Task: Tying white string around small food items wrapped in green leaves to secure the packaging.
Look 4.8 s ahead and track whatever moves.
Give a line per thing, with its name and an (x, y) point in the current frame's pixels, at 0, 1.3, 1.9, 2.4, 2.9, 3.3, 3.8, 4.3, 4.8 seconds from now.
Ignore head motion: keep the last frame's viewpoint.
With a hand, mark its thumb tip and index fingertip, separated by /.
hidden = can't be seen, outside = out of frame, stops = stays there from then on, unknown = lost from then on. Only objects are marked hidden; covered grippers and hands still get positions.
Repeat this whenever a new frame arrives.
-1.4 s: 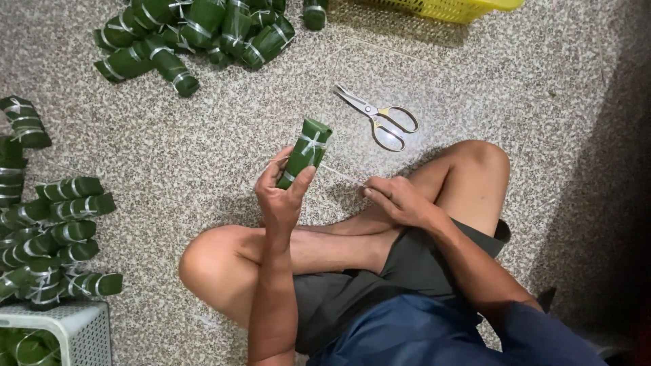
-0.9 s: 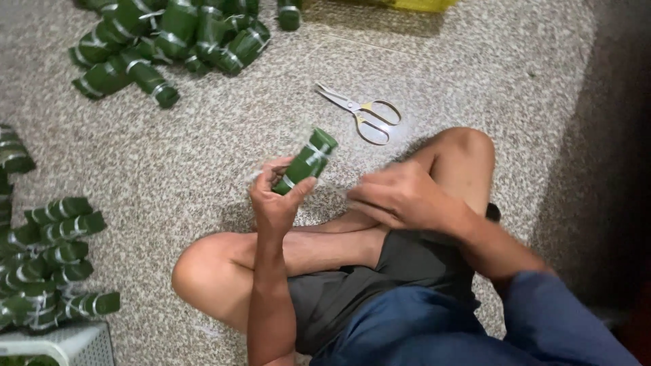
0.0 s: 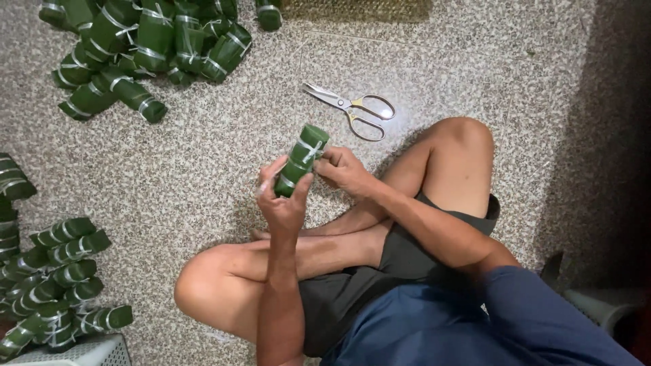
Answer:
small green leaf-wrapped parcel: (302, 160) (294, 159) (290, 154) (301, 159) (302, 157) (309, 152) (308, 155) stops
short white tying string: (310, 157) (283, 162) (281, 162) (294, 153) (309, 161) (310, 156) (312, 153) (313, 160) (308, 155)
left hand: (310, 175)/(287, 158) (254, 137)/(259, 143) (243, 141)/(248, 145) (279, 144)/(281, 146) (307, 154)/(307, 153) (316, 156)/(318, 155) (311, 158)/(311, 156) (313, 164)/(309, 164) (308, 160)/(309, 170)
right hand: (313, 164)/(314, 170) (293, 174)/(305, 163) (290, 174)/(311, 169) (302, 164)/(323, 169) (315, 168)/(325, 173) (314, 155)/(318, 165) (322, 157)/(319, 151) (318, 168)/(325, 172) (312, 158)/(309, 163)

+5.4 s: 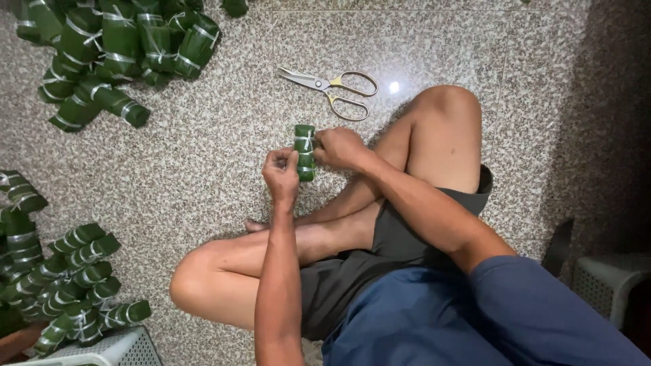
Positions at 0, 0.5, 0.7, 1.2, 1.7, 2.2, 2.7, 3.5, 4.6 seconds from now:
small green leaf-wrapped parcel: (304, 153) (290, 152) (293, 152) (299, 147) (293, 153) stops
short white tying string: (304, 153) (284, 153) (269, 160) (285, 152) (284, 157) (282, 158) (286, 156) (284, 149) (288, 149)
left hand: (297, 153)/(293, 157) (280, 152)/(278, 155) (283, 150)/(281, 153) (283, 154)/(281, 156) (277, 154)/(282, 159) (276, 159)/(274, 158) (285, 161)/(280, 157) (290, 150)/(291, 150) (291, 151)/(289, 150)
right hand: (316, 155)/(324, 152) (296, 144)/(296, 150) (294, 137)/(299, 146) (300, 137)/(308, 139) (288, 150)/(296, 151) (289, 149)/(297, 150) (291, 149)/(298, 150) stops

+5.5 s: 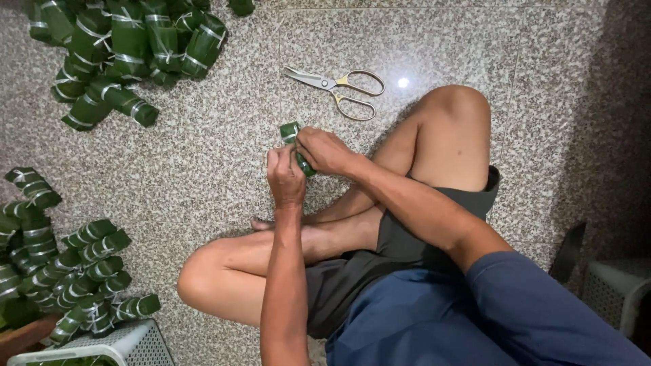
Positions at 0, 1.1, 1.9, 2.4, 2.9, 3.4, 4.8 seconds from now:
small green leaf-wrapped parcel: (297, 149) (300, 149) (299, 148) (297, 154) (297, 154) (282, 146) (155, 179)
metal scissors with gold handles: (335, 86) (335, 86) (335, 86) (336, 85) (336, 113) (316, 141) (335, 104)
short white tying string: (294, 146) (300, 151) (304, 145) (280, 146) (277, 153) (269, 150) hidden
left hand: (292, 152)/(297, 147) (301, 157)/(298, 154) (294, 161)/(286, 152) (270, 151)/(271, 146) (267, 152)/(260, 152) (270, 153)/(265, 156) (116, 180)/(138, 174)
right hand: (297, 150)/(304, 149) (301, 151)/(303, 150) (318, 141)/(320, 136) (355, 99)/(362, 82) (355, 136)/(359, 103) (331, 157)/(338, 136) (341, 120)/(360, 107)

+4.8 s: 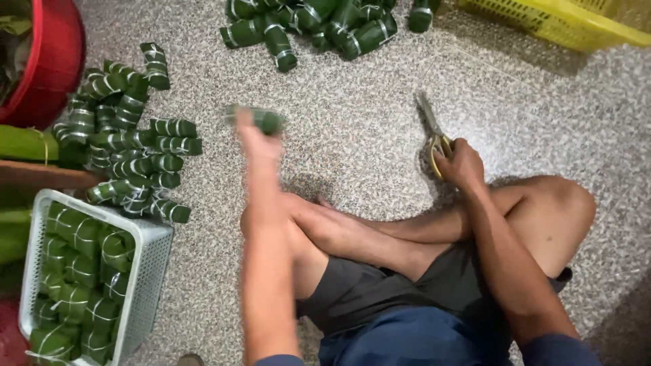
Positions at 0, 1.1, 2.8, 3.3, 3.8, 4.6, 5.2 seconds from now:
metal scissors with gold handles: (435, 137) (497, 136) (506, 139) stops
long white plastic string: hidden hidden (466, 194) (441, 198) (448, 184) (444, 181) (440, 181)
left hand: (237, 103)/(251, 108) (230, 296)/(231, 292) (308, 115)/(313, 111) (372, 171)/(376, 169) (370, 146)/(347, 128) (405, 177)/(402, 182) (403, 177)/(401, 181)
right hand: (431, 154)/(450, 152) (504, 136)/(523, 139) outside (414, 181)/(412, 153) (411, 183)/(406, 178) (409, 184)/(406, 185) (406, 187)/(404, 186)

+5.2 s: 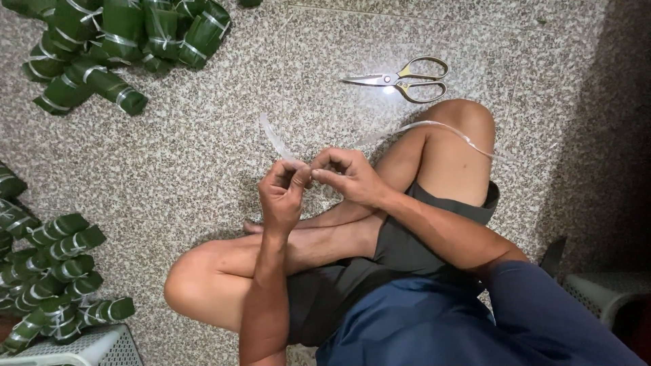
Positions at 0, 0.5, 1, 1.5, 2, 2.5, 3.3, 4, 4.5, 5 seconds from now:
long white plastic string: (346, 155) (348, 156) (348, 157) (345, 185) (346, 181) (347, 179) (347, 181) (328, 198) (330, 181) (343, 182)
left hand: (308, 166)/(309, 170) (306, 172)/(306, 161) (307, 171)/(306, 168) (298, 165)/(295, 165) (296, 168)/(297, 153) (317, 179)/(312, 165) (308, 166)/(312, 168) (298, 163)/(293, 168) (296, 165)/(294, 167) (304, 168)/(300, 164)
right hand: (314, 176)/(313, 175) (314, 174)/(313, 173) (315, 174)/(313, 172) (307, 188)/(305, 184) (313, 176)/(311, 176) (314, 172)/(314, 175) (312, 176)/(315, 177) (377, 286)/(363, 265) (309, 176)/(308, 159) (310, 176)/(306, 171)

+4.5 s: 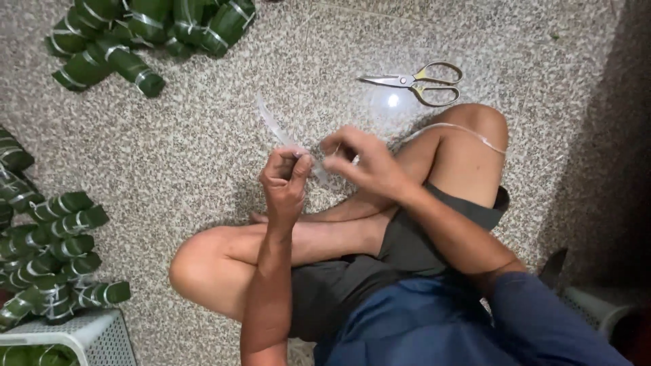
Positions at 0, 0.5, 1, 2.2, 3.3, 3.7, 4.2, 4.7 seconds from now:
long white plastic string: (341, 173) (352, 175) (353, 174) (355, 169) (345, 164) (339, 171) (301, 158) (337, 143)
left hand: (309, 155)/(306, 157) (315, 159)/(312, 156) (318, 161)/(306, 146) (307, 159)/(305, 157) (289, 159)/(280, 136) (280, 153)/(287, 148) (165, 177)/(171, 175) (68, 199)/(77, 192)
right hand: (323, 164)/(321, 148) (321, 167)/(317, 162) (322, 163)/(319, 157) (317, 166)/(311, 159) (321, 166)/(317, 165) (317, 182)/(306, 159) (386, 159)/(377, 122) (559, 99)/(578, 70)

